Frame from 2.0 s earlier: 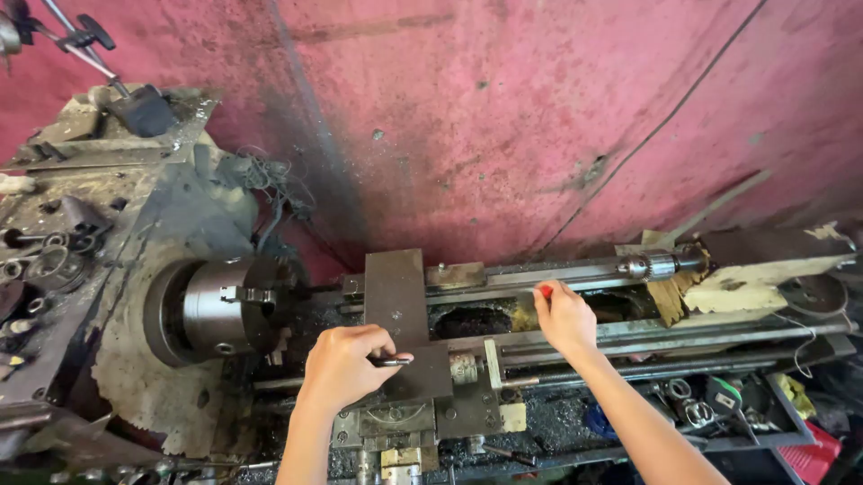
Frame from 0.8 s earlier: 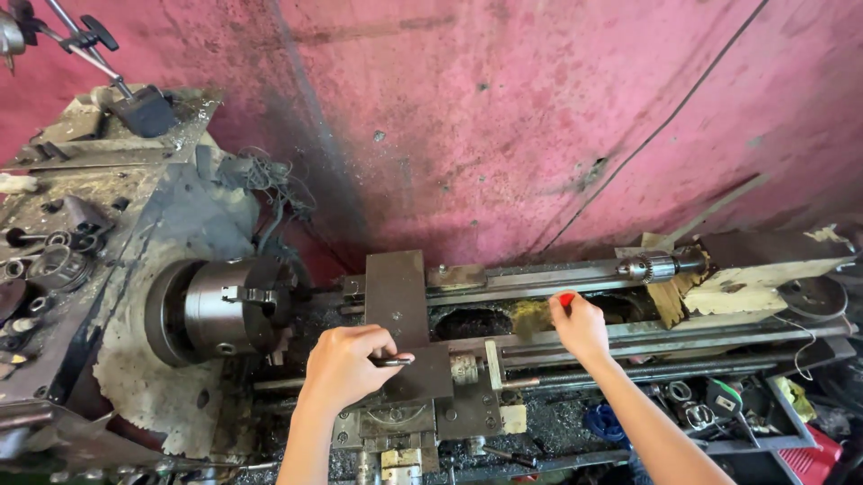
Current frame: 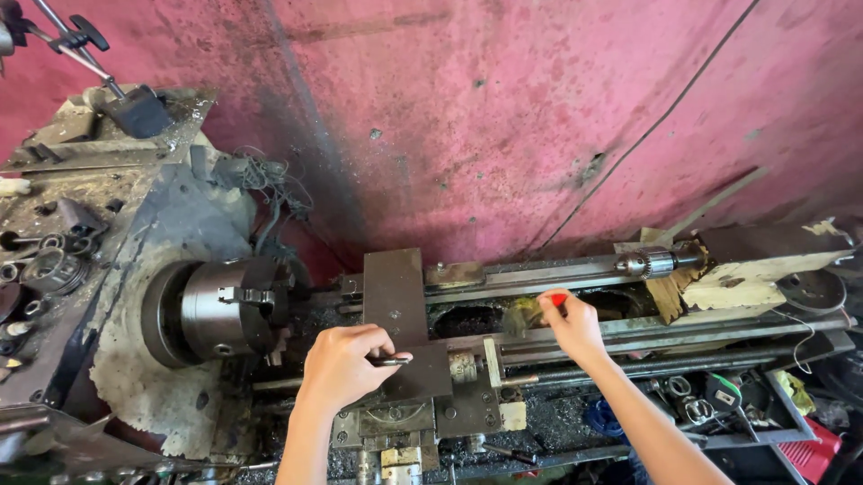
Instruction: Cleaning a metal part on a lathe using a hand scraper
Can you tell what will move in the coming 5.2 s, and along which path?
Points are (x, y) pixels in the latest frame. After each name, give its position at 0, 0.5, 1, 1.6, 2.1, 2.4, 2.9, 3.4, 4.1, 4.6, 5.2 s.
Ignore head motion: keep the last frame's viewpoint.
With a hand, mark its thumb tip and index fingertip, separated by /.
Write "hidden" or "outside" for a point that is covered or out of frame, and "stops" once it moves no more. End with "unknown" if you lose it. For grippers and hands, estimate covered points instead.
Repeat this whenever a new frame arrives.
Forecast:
red-handled paintbrush: (533, 311) (530, 320) (516, 323) (523, 315) (522, 316) (520, 309) (506, 308) (479, 315) (466, 317) (490, 319) (531, 309)
right hand: (545, 300)/(540, 303) (533, 314)/(533, 315) (525, 320)/(516, 316) (524, 309)/(524, 316) (515, 311)/(517, 320) (532, 295)/(526, 296) (517, 294)/(510, 296) (493, 302)/(485, 305) (475, 308)/(468, 307) (494, 307)/(493, 312) (532, 304)/(531, 302)

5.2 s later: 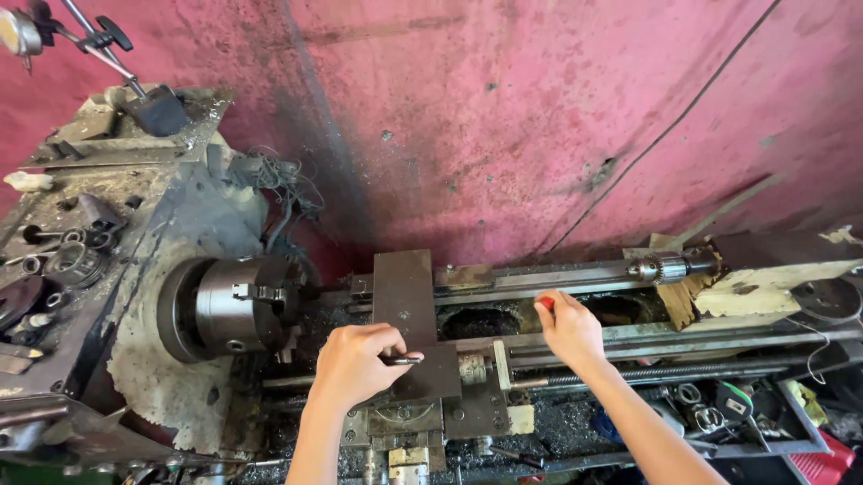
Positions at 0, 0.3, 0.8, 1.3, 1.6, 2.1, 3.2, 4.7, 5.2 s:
red-handled paintbrush: (539, 311) (539, 318) (553, 316) (576, 315) (557, 327) (552, 324) (472, 291) (570, 274) (545, 283)
right hand: (540, 307)/(539, 305) (544, 310)/(549, 310) (560, 312)/(561, 308) (576, 311)/(575, 305) (566, 320)/(565, 320) (562, 317)/(562, 317) (477, 294)/(467, 290) (567, 268)/(569, 265) (554, 273)/(558, 277)

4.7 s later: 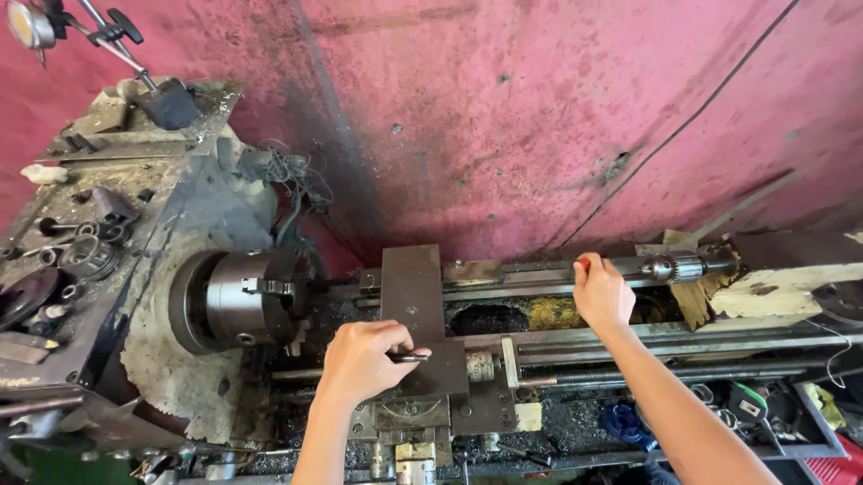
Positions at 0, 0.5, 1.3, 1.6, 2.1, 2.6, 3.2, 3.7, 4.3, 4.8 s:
red-handled paintbrush: (581, 272) (555, 281) (567, 274) (524, 278) (533, 280) (546, 273) (471, 283) (515, 272) (557, 271) (568, 274)
right hand: (578, 266)/(581, 263) (565, 271)/(568, 275) (564, 268)/(569, 266) (531, 276)/(529, 273) (535, 277)/(535, 276) (544, 269)/(545, 269) (479, 286)/(472, 280) (513, 273)/(519, 274) (564, 264)/(563, 266) (572, 265)/(576, 271)

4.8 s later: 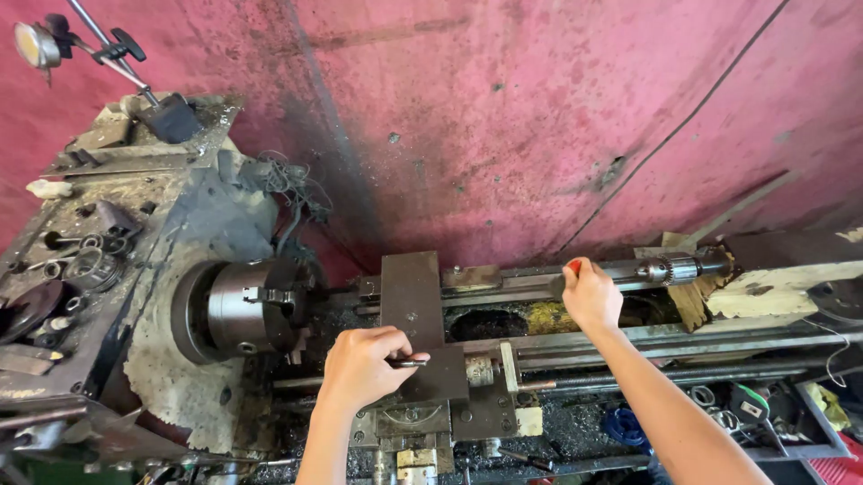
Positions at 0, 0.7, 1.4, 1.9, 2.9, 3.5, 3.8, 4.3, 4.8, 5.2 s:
red-handled paintbrush: (565, 278) (558, 284) (527, 286) (562, 285) (520, 319) (543, 317) (541, 319) (560, 320) (590, 311) (603, 314)
right hand: (569, 269)/(573, 274) (565, 275)/(567, 277) (538, 280)/(535, 279) (563, 280)/(566, 280) (526, 312)/(525, 315) (548, 304)/(559, 313) (546, 308)/(549, 310) (571, 309)/(564, 309) (586, 304)/(590, 306) (600, 309)/(605, 315)

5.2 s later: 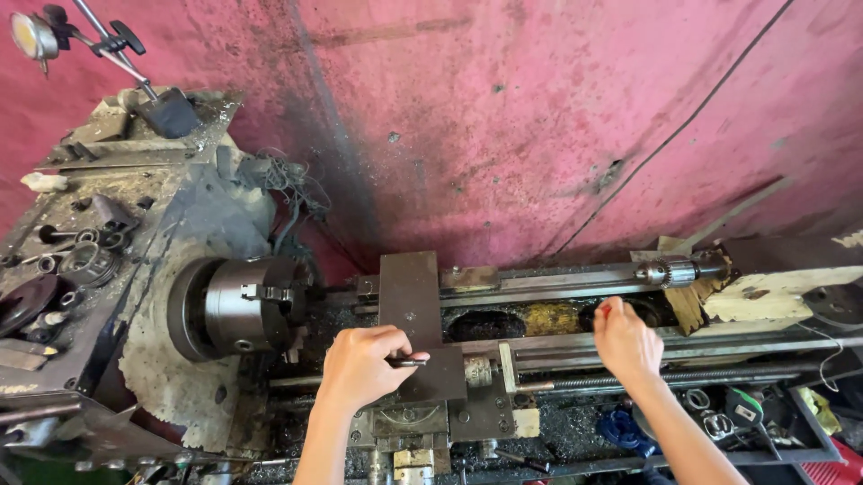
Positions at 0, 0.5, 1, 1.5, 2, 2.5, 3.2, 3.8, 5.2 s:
red-handled paintbrush: (601, 315) (619, 311) (565, 320) (554, 336) (556, 341) (560, 340) (562, 329) (551, 342) (554, 341)
right hand: (599, 310)/(604, 316) (616, 305)/(622, 306) (568, 311)/(565, 313) (564, 323)/(560, 323) (562, 335)/(560, 333) (568, 334)/(564, 331) (571, 328)/(569, 322) (555, 340)/(552, 331) (559, 338)/(557, 334)

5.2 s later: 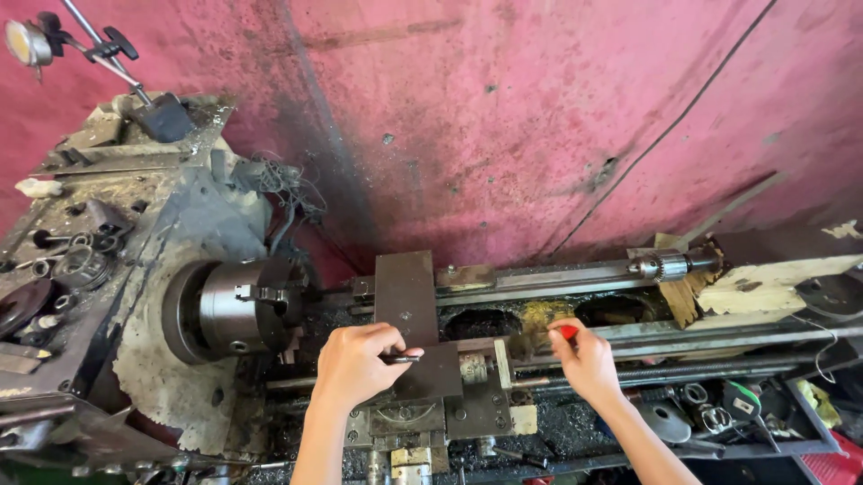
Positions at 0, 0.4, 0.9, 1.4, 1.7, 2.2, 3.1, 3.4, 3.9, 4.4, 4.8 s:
red-handled paintbrush: (549, 337) (551, 335) (541, 330) (551, 337) (543, 334) (539, 328) (542, 344) (544, 340) (538, 341) (527, 346) (524, 345)
right hand: (554, 334)/(552, 330) (560, 332)/(559, 329) (554, 325)/(549, 320) (560, 330)/(555, 328) (548, 334)/(547, 331) (545, 332)/(544, 322) (548, 338)/(546, 333) (548, 337)/(546, 331) (541, 339)/(538, 335) (530, 344)/(531, 339) (534, 345)/(532, 338)

